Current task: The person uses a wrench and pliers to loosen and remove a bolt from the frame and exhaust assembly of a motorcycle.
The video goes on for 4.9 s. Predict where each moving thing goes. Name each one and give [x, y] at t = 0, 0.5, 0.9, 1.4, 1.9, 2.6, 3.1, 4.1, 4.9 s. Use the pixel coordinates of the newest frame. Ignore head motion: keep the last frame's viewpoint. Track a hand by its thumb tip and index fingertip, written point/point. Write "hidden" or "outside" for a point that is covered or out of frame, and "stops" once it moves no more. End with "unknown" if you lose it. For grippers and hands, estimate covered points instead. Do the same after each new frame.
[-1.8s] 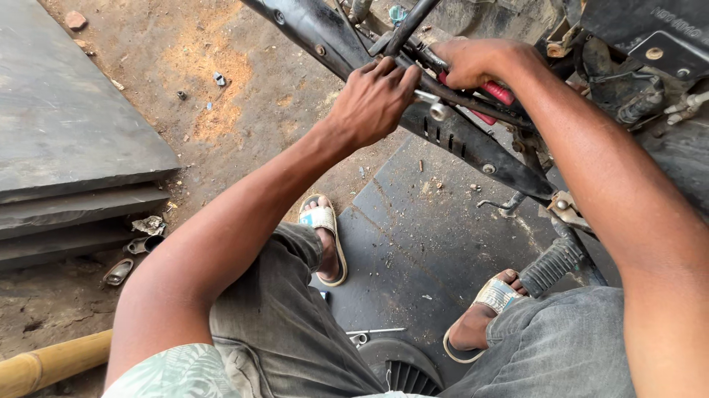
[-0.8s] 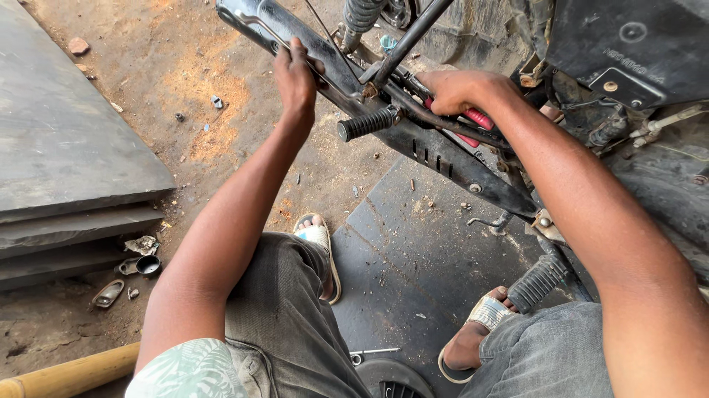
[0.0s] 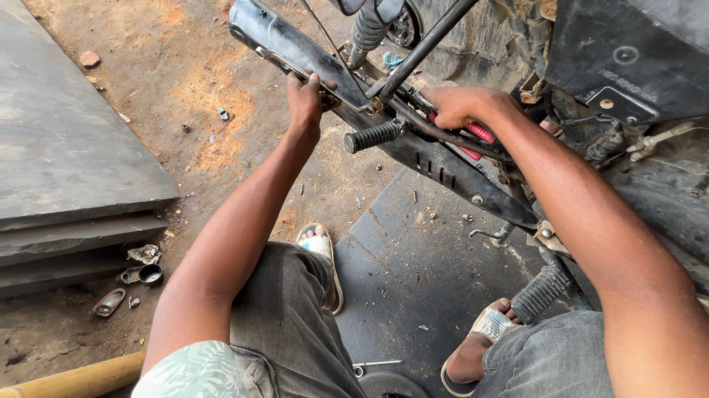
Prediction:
silver L-shaped socket wrench: [314, 81] [333, 63] [320, 72] [323, 77] [329, 75] [368, 84] [391, 127] [328, 81] [331, 79]
left hand: [312, 75]/[313, 74] [336, 60]/[333, 59] [316, 63]/[320, 64] [316, 69]/[320, 73] [318, 59]/[329, 64] [379, 98]/[379, 100] [387, 121]/[389, 118] [316, 59]/[323, 62] [320, 61]/[328, 61]

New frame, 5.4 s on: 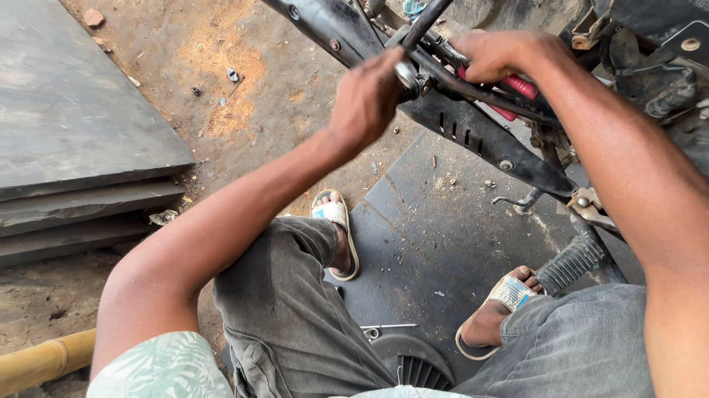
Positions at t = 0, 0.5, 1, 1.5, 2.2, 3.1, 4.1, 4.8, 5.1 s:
silver L-shaped socket wrench: [403, 69] [408, 73] [402, 59] [405, 50] [332, 36] [331, 32] [331, 36] [336, 42] [337, 41]
left hand: [400, 62]/[398, 61] [403, 74]/[406, 51] [413, 62]/[403, 40] [414, 58]/[400, 47] outside [302, 1]/[308, 9] [303, 5]/[315, 15] outside/[319, 15] outside/[315, 12]
right hand: [477, 75]/[459, 60] [480, 73]/[464, 63] [475, 76]/[450, 49] [471, 77]/[452, 61] [474, 77]/[455, 59] [473, 74]/[447, 46] [471, 75]/[449, 55] [477, 82]/[458, 63] [466, 87]/[448, 60]

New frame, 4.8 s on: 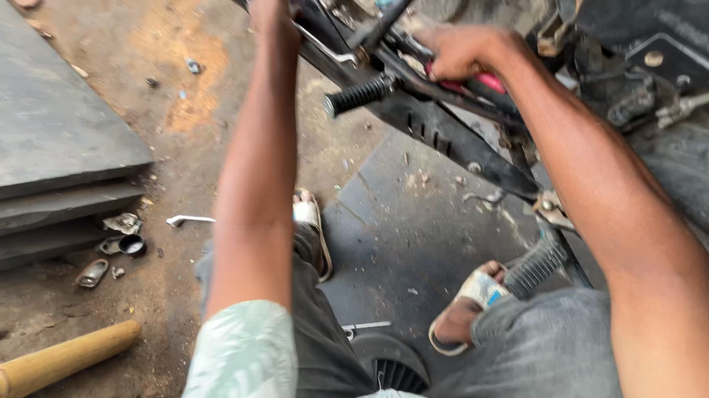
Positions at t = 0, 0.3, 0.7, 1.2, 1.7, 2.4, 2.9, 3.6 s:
silver L-shaped socket wrench: [301, 32] [302, 31] [307, 16] [343, 20] [392, 87] [323, 27] [307, 24] [312, 24]
left hand: outside/[281, 3] outside outside/[278, 0] [355, 38]/[355, 27] [418, 102]/[415, 93] outside/[308, 5] outside outside
right hand: [447, 71]/[427, 51] [436, 76]/[417, 49] [446, 66]/[422, 46] [448, 63]/[424, 49] [447, 63]/[429, 50] [453, 63]/[425, 45] [453, 61]/[421, 38] [448, 62]/[417, 40]

